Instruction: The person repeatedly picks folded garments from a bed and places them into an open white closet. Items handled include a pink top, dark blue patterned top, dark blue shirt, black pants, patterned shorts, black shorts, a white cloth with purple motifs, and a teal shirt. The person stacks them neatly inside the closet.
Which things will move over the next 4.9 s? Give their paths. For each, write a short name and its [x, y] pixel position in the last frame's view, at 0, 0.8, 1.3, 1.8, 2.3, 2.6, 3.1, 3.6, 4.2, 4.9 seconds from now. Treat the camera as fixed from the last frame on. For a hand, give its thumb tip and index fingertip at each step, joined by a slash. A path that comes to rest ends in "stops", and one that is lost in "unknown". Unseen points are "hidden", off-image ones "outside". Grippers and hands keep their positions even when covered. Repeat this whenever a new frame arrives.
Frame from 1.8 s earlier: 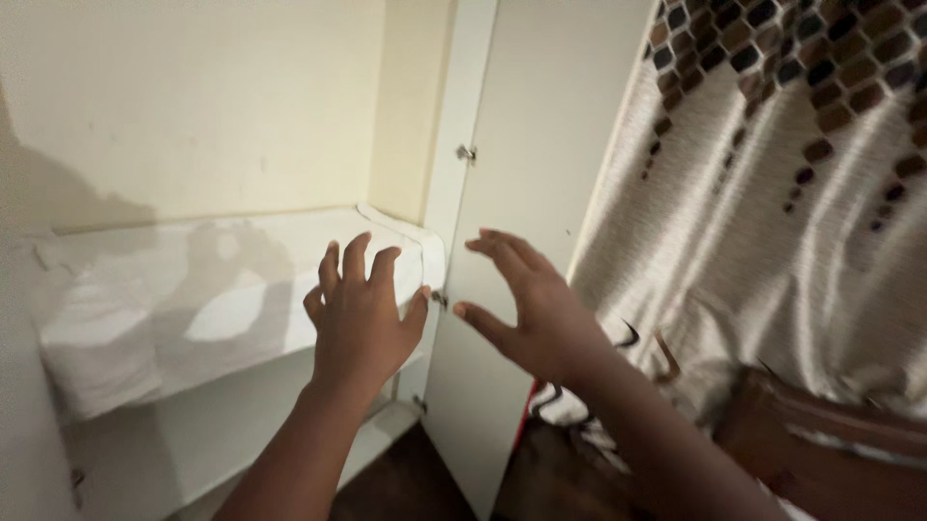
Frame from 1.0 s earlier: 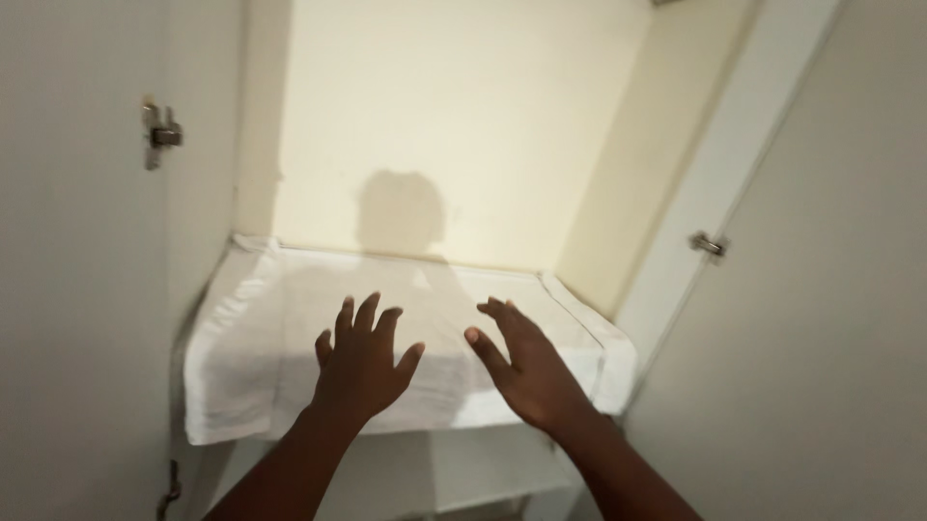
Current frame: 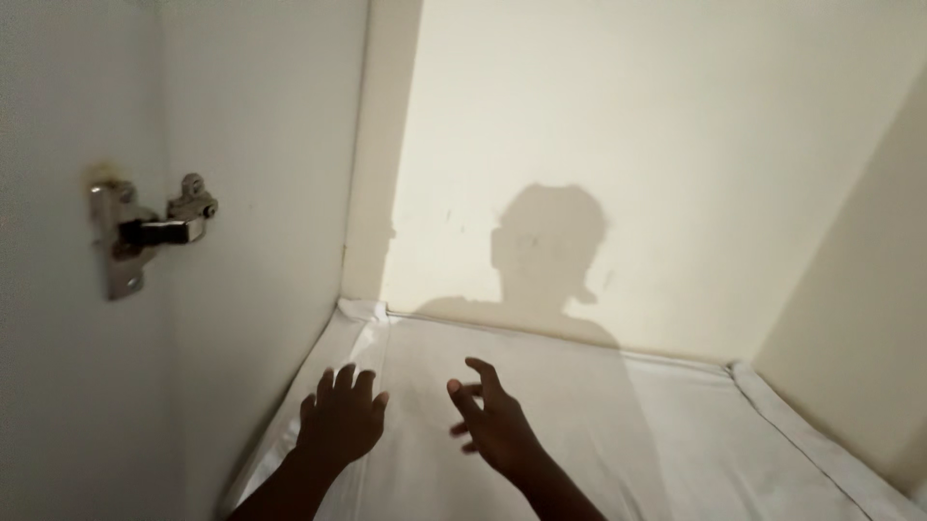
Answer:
left hand: [384, 401]/[368, 374] [351, 379]/[341, 356] [366, 376]/[343, 363] [377, 382]/[355, 363] [460, 389]/[436, 364] [487, 365]/[462, 341] [468, 355]/[443, 333] [470, 359]/[452, 336] [552, 376]/[536, 347] [669, 434]/[668, 369]
right hand: [450, 382]/[469, 367] [353, 335]/[350, 326] [334, 333]/[342, 329] [360, 368]/[358, 359] [558, 401]/[573, 383] [655, 417]/[683, 408] [677, 395]/[694, 387] [665, 392]/[683, 373] [584, 386]/[597, 366] [670, 436]/[707, 382]

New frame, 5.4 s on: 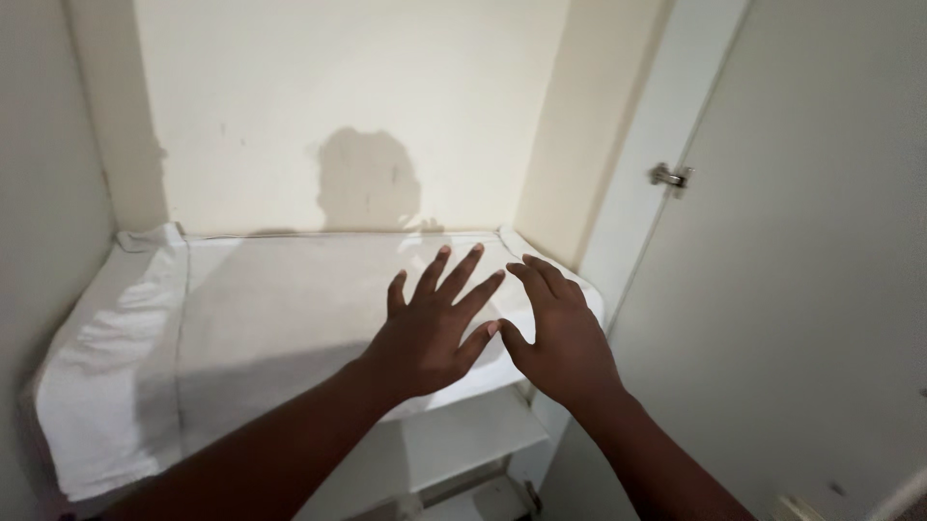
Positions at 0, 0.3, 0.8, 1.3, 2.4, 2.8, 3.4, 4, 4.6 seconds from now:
left hand: [493, 331]/[497, 277] [664, 442]/[672, 382] outside unknown
right hand: [502, 330]/[513, 268] [686, 445]/[701, 358] outside unknown

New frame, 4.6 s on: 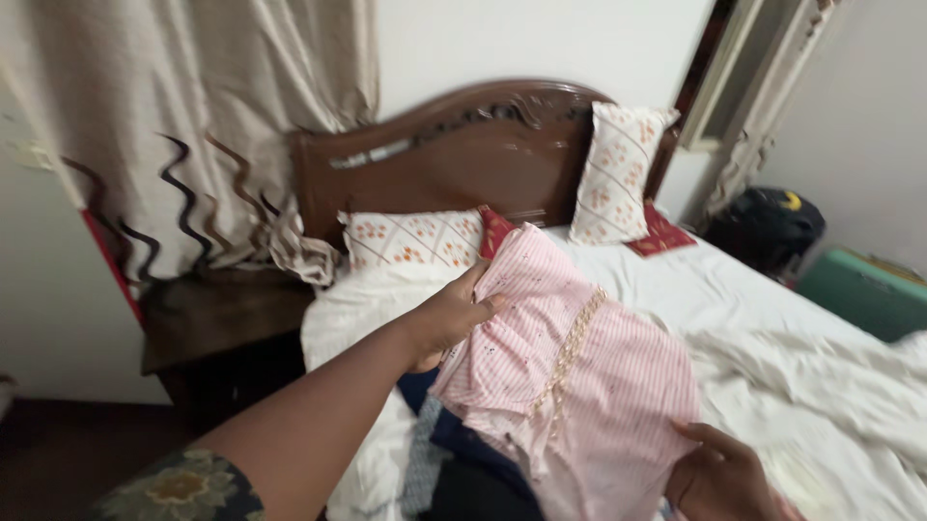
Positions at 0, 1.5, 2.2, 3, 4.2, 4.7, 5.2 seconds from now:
pink striped top: [572, 369] [22, 128] outside hidden hidden hidden hidden
left hand: [509, 298]/[511, 268] outside/[26, 70] outside unknown
right hand: [678, 421]/[641, 405] [94, 100]/[78, 133] outside unknown

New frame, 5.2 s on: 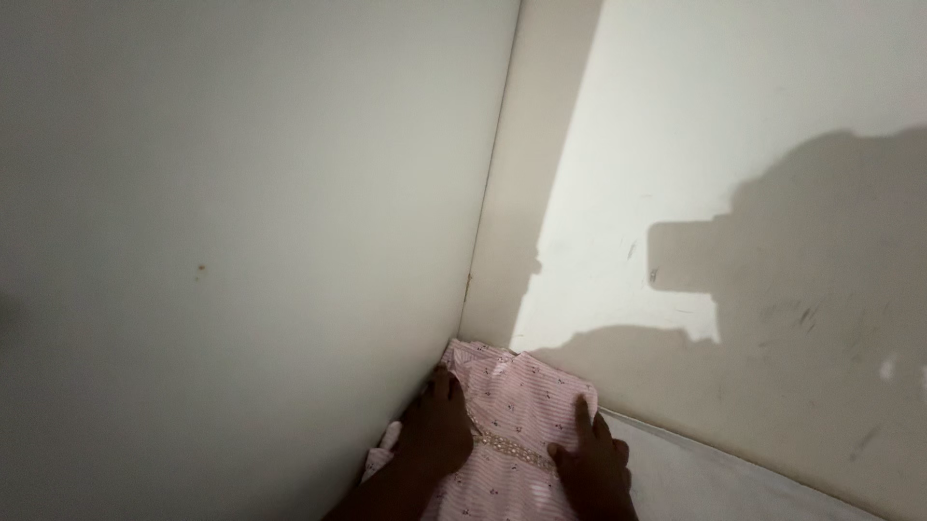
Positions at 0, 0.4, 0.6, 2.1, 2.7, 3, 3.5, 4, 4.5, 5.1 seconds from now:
pink striped top: [510, 441] [495, 472] [495, 472] [495, 472] [495, 472] [495, 472] [495, 472] [495, 472] hidden hidden
left hand: [456, 406]/[451, 372] [477, 423]/[475, 386] [479, 427]/[479, 392] [435, 491]/[427, 425] outside unknown
right hand: [551, 448]/[586, 399] [494, 425]/[507, 391] [486, 431]/[502, 399] [462, 505]/[497, 451] outside unknown

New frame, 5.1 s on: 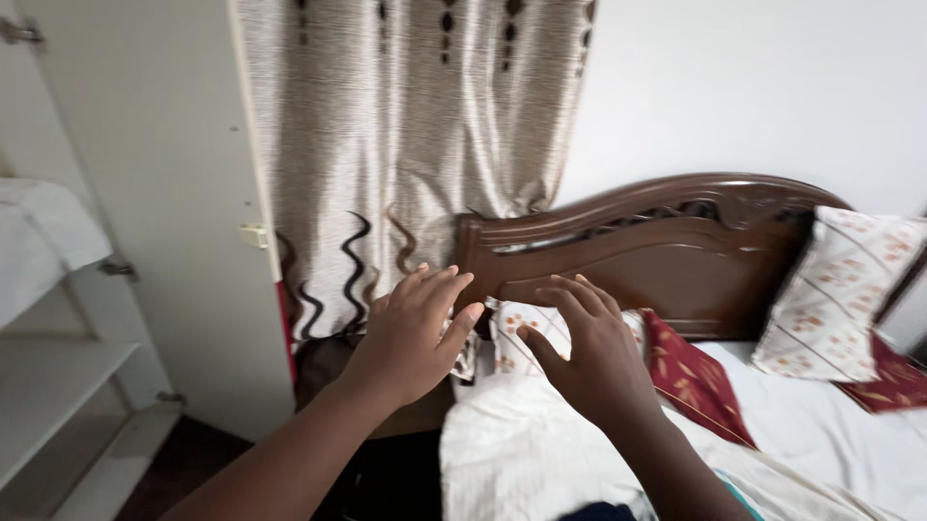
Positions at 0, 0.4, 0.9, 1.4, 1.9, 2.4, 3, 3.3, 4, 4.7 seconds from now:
left hand: [476, 316]/[463, 278] [629, 401]/[602, 345] outside outside outside outside outside outside outside outside
right hand: [522, 334]/[542, 294] [682, 432]/[713, 385] outside outside outside outside outside outside outside outside

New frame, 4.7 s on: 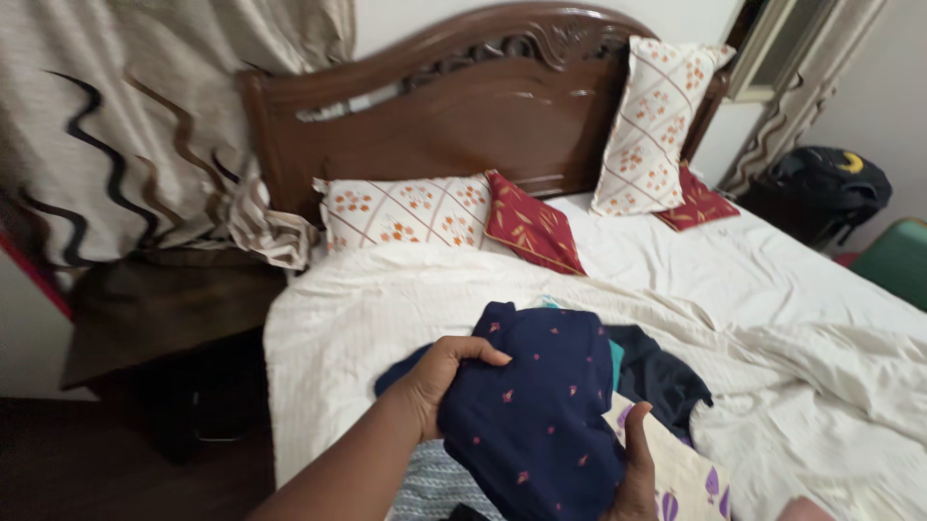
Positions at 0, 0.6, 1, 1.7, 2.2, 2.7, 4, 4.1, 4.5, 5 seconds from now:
navy top with small pink motifs: [536, 408] [369, 313] [178, 240] outside hidden hidden hidden hidden hidden hidden
left hand: [498, 361]/[519, 372] [279, 279]/[326, 260] [33, 157]/[118, 184] unknown
right hand: [641, 400]/[561, 400] [481, 285]/[441, 307] [305, 155]/[269, 192] outside unknown

